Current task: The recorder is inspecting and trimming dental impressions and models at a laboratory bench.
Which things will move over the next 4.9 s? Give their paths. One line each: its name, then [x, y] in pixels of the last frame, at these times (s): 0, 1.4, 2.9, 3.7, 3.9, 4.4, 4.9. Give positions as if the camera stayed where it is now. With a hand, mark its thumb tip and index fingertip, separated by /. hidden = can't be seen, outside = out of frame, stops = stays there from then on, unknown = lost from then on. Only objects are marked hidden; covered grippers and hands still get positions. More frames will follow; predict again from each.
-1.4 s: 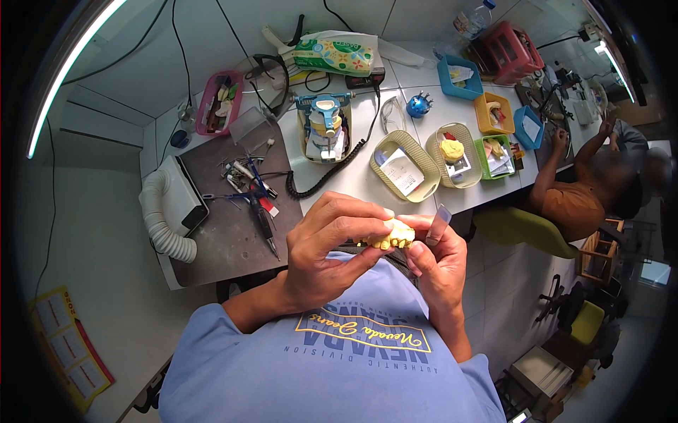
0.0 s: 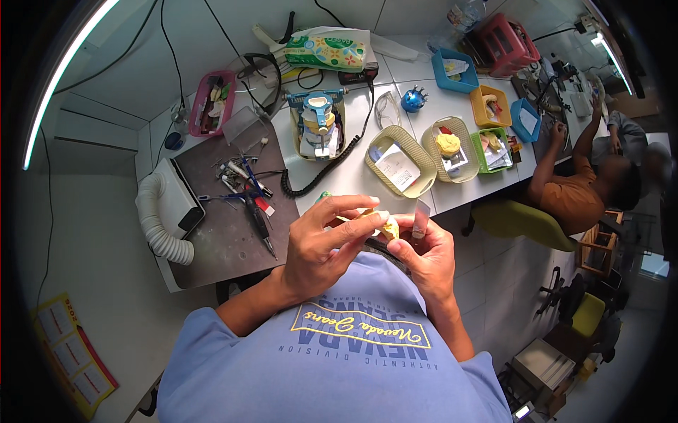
yellow dental cast with green impression tray: [383, 226] [411, 170] hidden [431, 176] stops
yellow upper dental cast: [448, 144] [448, 144] [420, 172] [397, 158] [403, 160] [408, 159] [423, 176]
teal and pink dental impression tray: hidden hidden [405, 182] [386, 169] [391, 168] [393, 167] [401, 183]
metal plaster knife: [420, 224] [470, 211] [451, 173] [427, 191] [426, 192] [450, 214] [439, 205]
left hand: [369, 235]/[382, 218] [392, 165]/[400, 152] [398, 145]/[427, 159] [382, 154]/[385, 132] [392, 159]/[390, 129] [401, 168]/[380, 119] [368, 127]/[365, 114]
right hand: [388, 244]/[388, 215] [461, 210]/[458, 213] [435, 197]/[439, 155] [430, 215]/[424, 186] [438, 222]/[426, 191] [440, 223]/[429, 199] [415, 211]/[421, 163]

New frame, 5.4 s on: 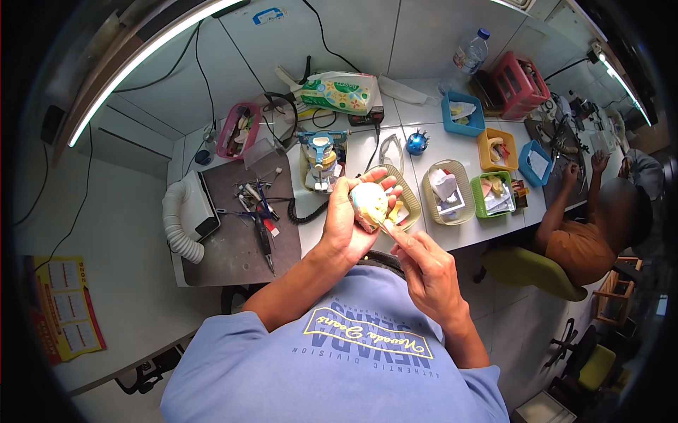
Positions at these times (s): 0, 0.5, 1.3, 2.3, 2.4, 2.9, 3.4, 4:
yellow upper dental cast: [370, 202] [371, 207] [366, 201] [370, 196] [369, 196] [369, 194] [367, 186] [374, 194]
teal and pink dental impression tray: [363, 219] [363, 223] [359, 211] [363, 209] [362, 209] [362, 206] [361, 197] [363, 204]
metal plaster knife: [390, 229] [382, 238] [389, 231] [394, 226] [391, 225] [392, 222] [410, 227] [394, 216]
left hand: [358, 177]/[382, 171] [358, 178]/[379, 185] [337, 183]/[361, 183] [339, 170]/[371, 175] [339, 170]/[369, 175] [340, 174]/[364, 168] [330, 166]/[358, 156] [361, 201]/[363, 161]
right hand: [400, 256]/[390, 225] [397, 261]/[386, 234] [399, 250]/[390, 225] [401, 239]/[402, 227] [399, 239]/[401, 227] [393, 226]/[391, 215] [405, 236]/[406, 225] [407, 227]/[403, 214]

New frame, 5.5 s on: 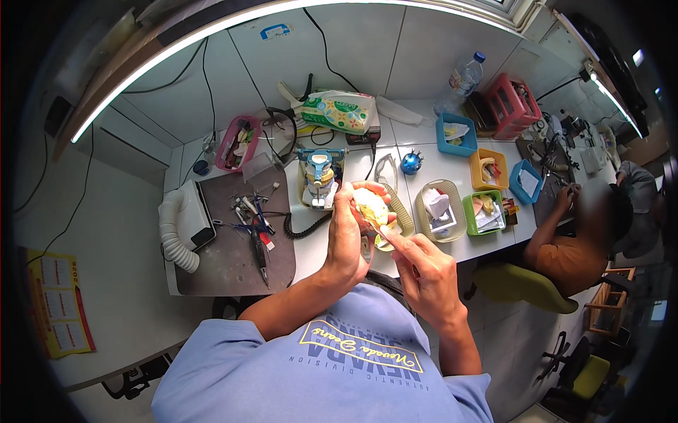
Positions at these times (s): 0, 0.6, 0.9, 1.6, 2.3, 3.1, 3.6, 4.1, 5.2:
yellow upper dental cast: [371, 205] [365, 197] [365, 196] [359, 195] [376, 194] [389, 206] [389, 207] [396, 234] [388, 247]
teal and pink dental impression tray: [361, 215] [356, 210] [357, 210] [351, 209] [369, 210] [382, 221] [381, 223] [380, 246] [366, 248]
metal plaster knife: [381, 232] [377, 228] [379, 226] [367, 223] [425, 226] [411, 221] [409, 224] [425, 243] hidden
left hand: [341, 183]/[375, 188] [327, 180]/[364, 175] [335, 178]/[369, 171] [329, 184]/[365, 175] [348, 172]/[386, 176] [359, 183]/[394, 194] [358, 186]/[396, 197] [378, 199]/[408, 217] [358, 225]/[385, 212]
right hand: [397, 258]/[387, 230] [387, 249]/[380, 221] [389, 251]/[386, 224] [384, 245]/[374, 219] [432, 239]/[432, 229] [415, 237]/[414, 218] [411, 240]/[413, 223] [413, 265]/[414, 209] [383, 276]/[386, 216]

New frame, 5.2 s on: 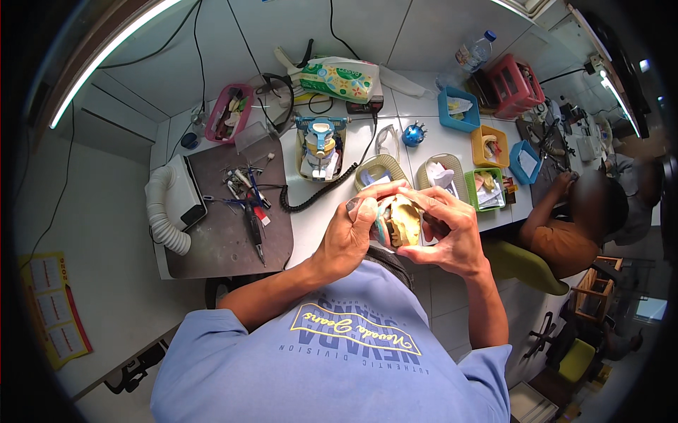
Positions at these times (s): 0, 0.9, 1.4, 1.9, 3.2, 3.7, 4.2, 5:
yellow upper dental cast: [405, 223] [375, 213] [398, 214] [402, 221] [399, 229] [367, 239] [349, 237] [334, 223]
teal and pink dental impression tray: [381, 224] [364, 209] [372, 213] [340, 211] [325, 221] [298, 228] [293, 232] [287, 224]
metal plaster knife: hidden hidden [419, 208] [435, 200] [427, 206] [397, 216] [380, 214] [367, 202]
left hand: [376, 200]/[400, 186] [353, 204]/[369, 189] [353, 212]/[371, 178] [308, 187]/[336, 183] [292, 188]/[330, 190] [273, 207]/[302, 205] [262, 208]/[296, 207] [254, 201]/[290, 199]
right hand: [397, 253]/[402, 190] [364, 230]/[383, 189] [395, 234]/[401, 192] [425, 238]/[409, 188] [430, 243]/[403, 197] [402, 256]/[373, 212] [382, 254]/[363, 205] [362, 240]/[352, 198]

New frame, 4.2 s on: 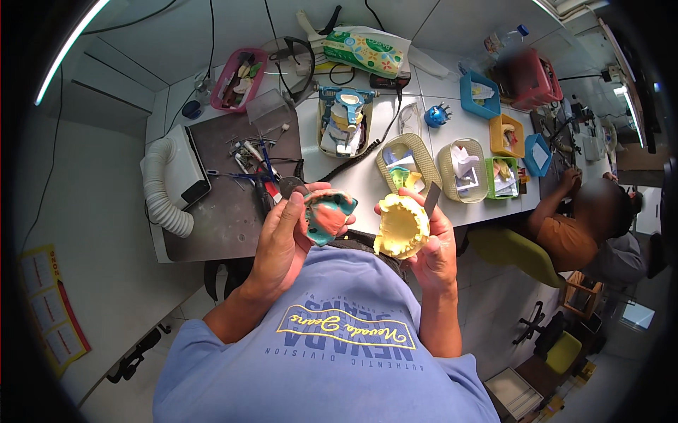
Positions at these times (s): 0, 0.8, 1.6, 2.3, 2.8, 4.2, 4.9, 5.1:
yellow upper dental cast: [403, 226] [385, 209] [343, 183] [341, 199] stops
teal and pink dental impression tray: [328, 216] [324, 208] [307, 211] [289, 206] [300, 217] [300, 209] stops
metal plaster knife: [431, 201] [417, 187] [358, 193] [357, 191] [368, 189] [372, 196] stops
left hand: [294, 189]/[329, 187] [285, 180]/[323, 178] [265, 186]/[309, 181] [260, 190]/[289, 188] [287, 209]/[292, 209] [355, 233]/[360, 230] [406, 243]/[398, 239] [408, 252]/[398, 246]
right hand: [435, 245]/[403, 188] [414, 229]/[390, 180] [355, 185]/[347, 181] [360, 199]/[356, 183] [380, 202]/[376, 187] [418, 267]/[415, 265] [512, 164]/[509, 165] [529, 144]/[526, 146]

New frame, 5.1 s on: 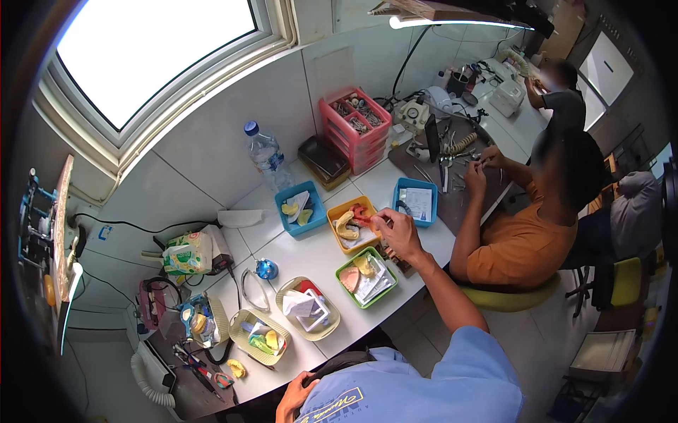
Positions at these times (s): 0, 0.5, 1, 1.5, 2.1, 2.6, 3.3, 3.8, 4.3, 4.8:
left hand: [320, 382]/[314, 378] [317, 365]/[311, 361] [312, 356]/[304, 350] [312, 368]/[303, 359] [312, 387]/[301, 375] [315, 391]/[303, 377] [303, 380]/[292, 372] [296, 377]/[288, 372] stops
right hand: [375, 219]/[377, 220] [403, 109]/[400, 111] [398, 96]/[398, 94] [397, 91]/[397, 90] [406, 82]/[407, 81] [391, 103]/[399, 108] [383, 108]/[391, 109] [378, 107]/[378, 105] [391, 96]/[389, 97] [393, 112]/[394, 113]

